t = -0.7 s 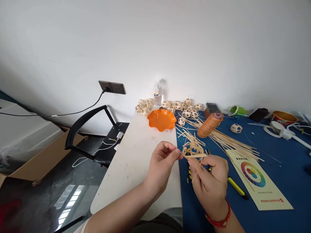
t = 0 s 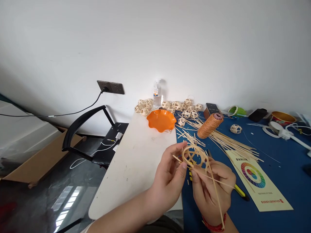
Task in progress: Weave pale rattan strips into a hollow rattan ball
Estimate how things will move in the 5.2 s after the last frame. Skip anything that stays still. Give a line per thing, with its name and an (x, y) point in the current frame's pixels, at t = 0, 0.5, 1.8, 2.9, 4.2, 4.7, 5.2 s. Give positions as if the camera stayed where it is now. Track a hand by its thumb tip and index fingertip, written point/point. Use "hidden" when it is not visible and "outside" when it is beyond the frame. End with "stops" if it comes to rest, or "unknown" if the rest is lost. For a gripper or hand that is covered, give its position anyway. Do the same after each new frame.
partly woven rattan ball with loose strip ends: (195, 159) (193, 162) (188, 162) (196, 163) (186, 158) (185, 157) (188, 155)
left hand: (186, 162)/(186, 146) (182, 167)/(179, 152) (187, 158)/(179, 153) (185, 157)/(175, 155) (179, 158)/(184, 159) (177, 159)/(182, 161) (177, 162)/(184, 158)
right hand: (196, 169)/(189, 166) (196, 171)/(192, 171) (197, 168)/(198, 171) (200, 178)/(197, 174) unknown

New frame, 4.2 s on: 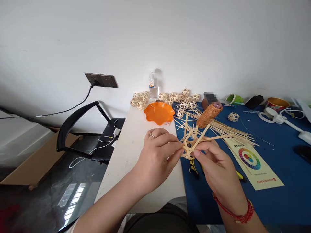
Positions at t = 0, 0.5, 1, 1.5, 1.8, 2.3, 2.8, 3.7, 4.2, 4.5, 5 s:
partly woven rattan ball with loose strip ends: (189, 149) (187, 148) (190, 146) (192, 148) (191, 147) (188, 144) (192, 143) (192, 146) (187, 140) (176, 137) (175, 141)
left hand: (181, 149)/(186, 150) (178, 151)/(184, 152) (178, 154)/(186, 149) (191, 159)/(174, 139) (205, 166)/(186, 142) (185, 150)/(180, 148) (190, 150)/(189, 150) (189, 148)/(189, 153) (185, 144)/(186, 149) (179, 146)/(182, 150) (176, 158)/(183, 156)

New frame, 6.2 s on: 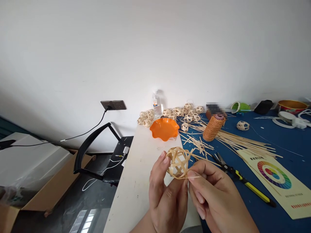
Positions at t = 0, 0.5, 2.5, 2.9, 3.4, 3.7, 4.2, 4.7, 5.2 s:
partly woven rattan ball with loose strip ends: (177, 162) (178, 163) (179, 150) (182, 152) (184, 155) (185, 154) (187, 154) (184, 158) (188, 162)
left hand: (177, 179)/(185, 179) (178, 179)/(186, 180) (172, 150)/(173, 151) (174, 152)/(178, 151) (180, 155)/(183, 154) (181, 156)/(185, 156) (176, 158)/(177, 162) (169, 154)/(171, 150) (173, 159)/(171, 156)
right hand: (187, 168)/(194, 184) (188, 168)/(194, 183) (208, 206)/(203, 201) (197, 167)/(195, 164) (191, 165)/(190, 161) (193, 166)/(189, 161) (196, 160)/(193, 155) (193, 162)/(191, 157) (194, 163)/(195, 159)

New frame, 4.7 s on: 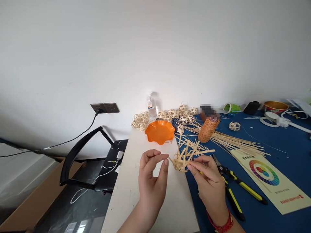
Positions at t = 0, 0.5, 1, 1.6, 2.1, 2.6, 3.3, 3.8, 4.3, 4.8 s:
partly woven rattan ball with loose strip ends: (182, 162) (185, 167) (182, 168) (179, 167) (174, 165) (173, 164) (170, 164) stops
left hand: (166, 160)/(168, 156) (170, 166)/(169, 162) (173, 171)/(170, 163) (179, 173)/(174, 156) (176, 166)/(172, 154) (178, 174)/(171, 153) (174, 172)/(168, 155) stops
right hand: (191, 166)/(188, 162) (192, 167)/(192, 163) (188, 168)/(187, 165) (186, 168)/(185, 164) (195, 170)/(196, 164) (179, 175)/(178, 173) (177, 170)/(179, 174) (179, 172)/(176, 174) (180, 170)/(176, 172) (180, 174)/(175, 169)

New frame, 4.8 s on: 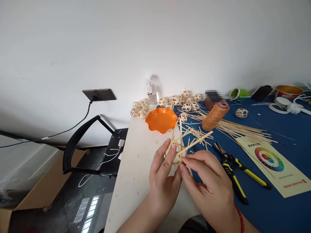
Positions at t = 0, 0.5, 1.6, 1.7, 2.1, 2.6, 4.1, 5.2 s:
partly woven rattan ball with loose strip ends: (175, 154) (176, 154) (194, 160) (196, 163) (193, 171) (190, 173) (195, 179) (195, 172)
left hand: (178, 163)/(177, 147) (179, 163)/(179, 149) (171, 162)/(175, 152) (173, 155)/(179, 157) (181, 157)/(184, 166) (183, 160)/(185, 166) (192, 176)/(197, 180) (185, 169)/(185, 165)
right hand: (186, 166)/(181, 161) (187, 165)/(182, 161) (200, 164)/(199, 163) (198, 164)/(198, 163) (195, 168)/(194, 168) (191, 172)/(193, 169) (195, 170)/(195, 169) (201, 168)/(198, 165)

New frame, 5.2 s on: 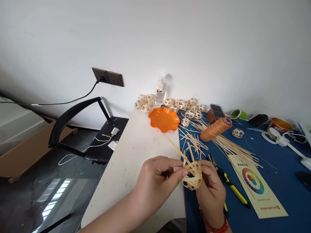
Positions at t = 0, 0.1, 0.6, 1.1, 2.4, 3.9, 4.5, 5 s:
partly woven rattan ball with loose strip ends: (192, 176) (192, 176) (191, 177) (191, 179) (194, 173) (191, 177) (186, 173) (181, 174)
left hand: (185, 171)/(184, 167) (184, 171)/(184, 167) (182, 170)/(186, 175) (189, 171)/(188, 175) (188, 180)/(187, 175) (182, 169)/(186, 173) (175, 161)/(179, 162) (179, 161)/(177, 172)
right hand: (195, 174)/(194, 170) (197, 174)/(194, 171) (197, 175)/(194, 170) (194, 174)/(193, 171) (191, 175)/(192, 171) (199, 179)/(195, 173) (196, 179)/(193, 174) (192, 183)/(185, 179)

